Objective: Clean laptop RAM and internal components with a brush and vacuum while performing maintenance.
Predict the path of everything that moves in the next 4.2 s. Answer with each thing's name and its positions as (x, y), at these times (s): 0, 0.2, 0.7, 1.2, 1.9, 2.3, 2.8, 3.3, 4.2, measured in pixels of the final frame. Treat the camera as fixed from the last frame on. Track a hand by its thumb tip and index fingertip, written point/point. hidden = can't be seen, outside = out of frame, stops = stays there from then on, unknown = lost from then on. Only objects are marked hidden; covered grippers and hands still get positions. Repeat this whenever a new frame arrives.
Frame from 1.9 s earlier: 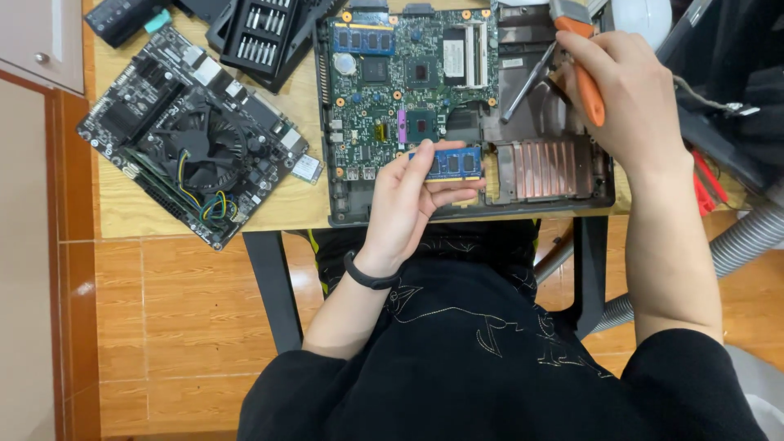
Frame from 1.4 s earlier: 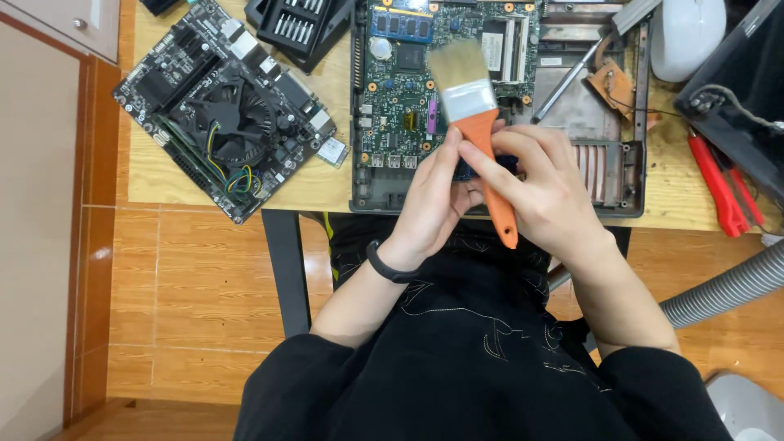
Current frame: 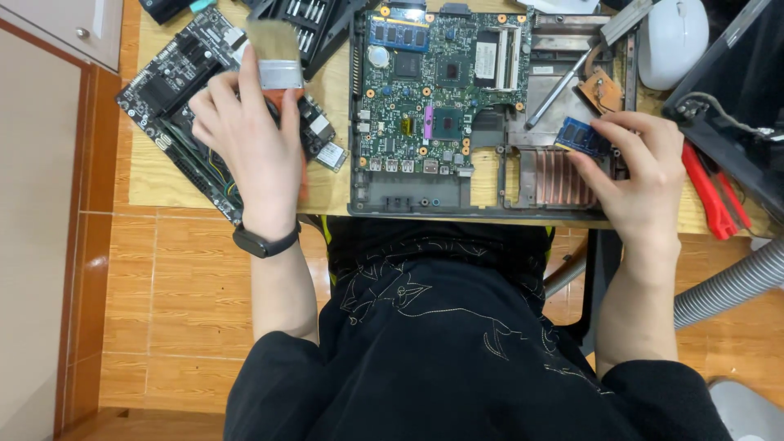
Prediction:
orange-handled paintbrush: (284, 100) (302, 110) (306, 104) stops
blue RAM stick: (586, 138) (586, 137) (578, 130) (495, 134) (503, 140) (495, 129) (485, 66) (489, 47) (492, 53)
left hand: (292, 93)/(249, 48) (317, 89)/(283, 49) (388, 100)/(376, 62) (488, 135)/(497, 109) (493, 179)/(518, 95) (483, 166)/(517, 85) (474, 107)/(499, 7) (481, 82)/outside (487, 90)/outside
right hand: (578, 158)/(600, 132) (585, 153)/(602, 136) (593, 137)/(604, 136) (507, 164)/(525, 127) (532, 119)/(520, 107) (518, 103)/(506, 93) (516, 111)/(529, 14) (519, 96)/(531, 17) (514, 98)/(527, 20)

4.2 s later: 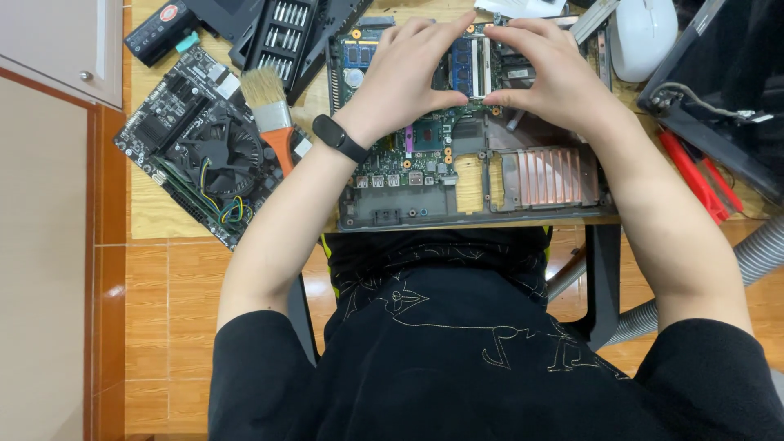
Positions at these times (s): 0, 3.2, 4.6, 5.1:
blue RAM stick: (461, 67) hidden hidden (530, 188)
right hand: (491, 107)/(492, 32) (463, 128)/(466, 107) (498, 102)/(517, 69) (670, 117)/(669, 123)

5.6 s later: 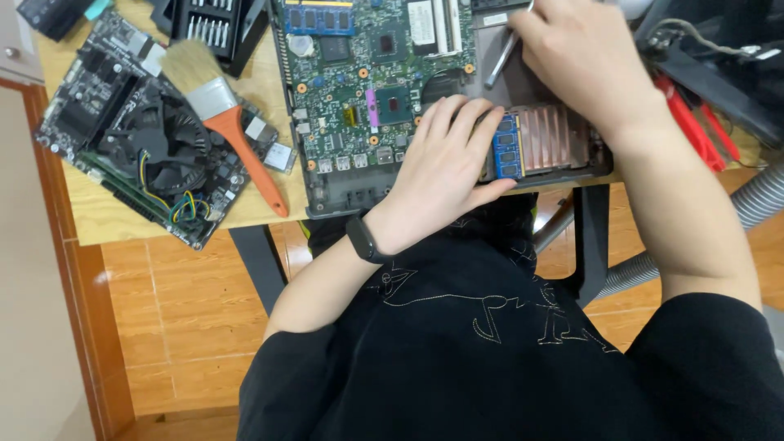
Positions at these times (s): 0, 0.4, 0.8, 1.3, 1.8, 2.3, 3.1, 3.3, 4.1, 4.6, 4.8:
silver precision screwdriver: (506, 51) (610, 49) (572, 125) (579, 143) (581, 143) (579, 134) (581, 132) (583, 132) (581, 141) (573, 141) (571, 142)
right hand: (530, 37)/(526, 24) (583, 38)/(585, 38) (540, 129)/(542, 121) (543, 144)/(539, 129) (539, 144)/(537, 131) (539, 137)/(536, 128) (544, 135)/(543, 125) (543, 134)/(543, 124) (541, 141)/(543, 133) stops

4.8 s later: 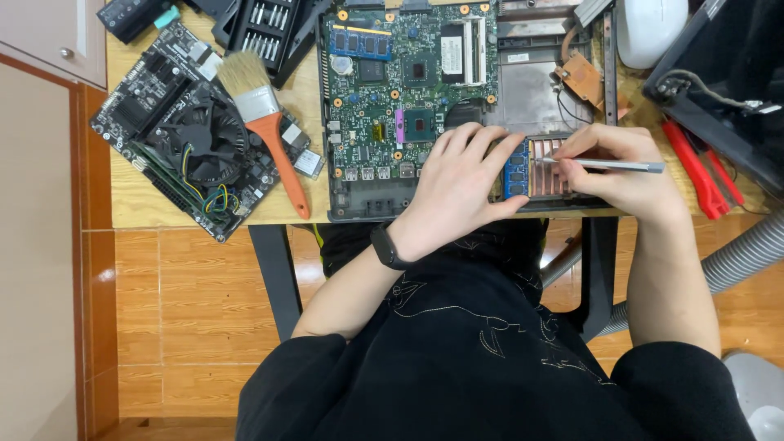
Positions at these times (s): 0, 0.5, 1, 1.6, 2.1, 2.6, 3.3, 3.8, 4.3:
left hand: (520, 200)/(517, 133) (520, 199)/(518, 133) (520, 200)/(519, 133) (520, 199)/(518, 132) (520, 202)/(518, 135) (521, 203)/(519, 136) (530, 206)/(512, 133) (523, 203)/(518, 129) (503, 185)/(501, 145)
right hand: (560, 168)/(563, 159) (559, 172)/(562, 161) (559, 173)/(563, 162) (556, 160)/(558, 151) (551, 166)/(548, 155) (549, 168)/(546, 157) (557, 163)/(559, 156) (563, 154)/(564, 150) (556, 165)/(557, 157)

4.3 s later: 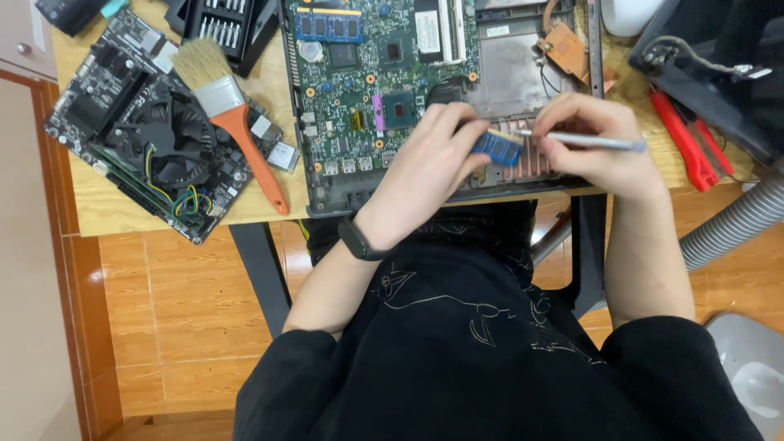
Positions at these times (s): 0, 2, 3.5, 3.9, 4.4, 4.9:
blue RAM stick: (496, 146) hidden (532, 119) (532, 119) (530, 127) (535, 134)
silver precision screwdriver: (583, 140) (766, 237) (459, 330) (632, 110) (572, 116) (576, 120)
gray vacuum hose with curved nozzle: (730, 230) (711, 95) (139, 180) (259, 220) (268, 216) (268, 212)
left hand: (489, 168)/(484, 126) (536, 126)/(540, 61) unknown
right hand: (542, 145)/(543, 136) (668, 207)/(751, 145) (412, 352)/(406, 315) (597, 93)/(567, 97) (537, 171)/(524, 100) (536, 180)/(542, 89)

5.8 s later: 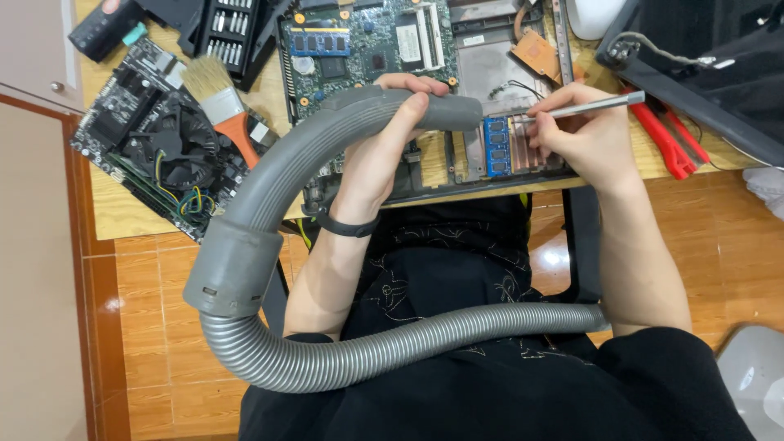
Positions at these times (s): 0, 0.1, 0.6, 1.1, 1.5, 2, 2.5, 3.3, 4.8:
silver precision screwdriver: (582, 108) (582, 108) (581, 107) (580, 111) (568, 119) stops
left hand: (421, 96)/(425, 88) (420, 96)/(426, 89) (432, 103)/(438, 97) (444, 110)/(449, 106) stops
right hand: (538, 115)/(537, 111) (538, 117)/(537, 113) (538, 115)/(538, 114) (538, 119)/(540, 118) (527, 128)/(531, 122) stops

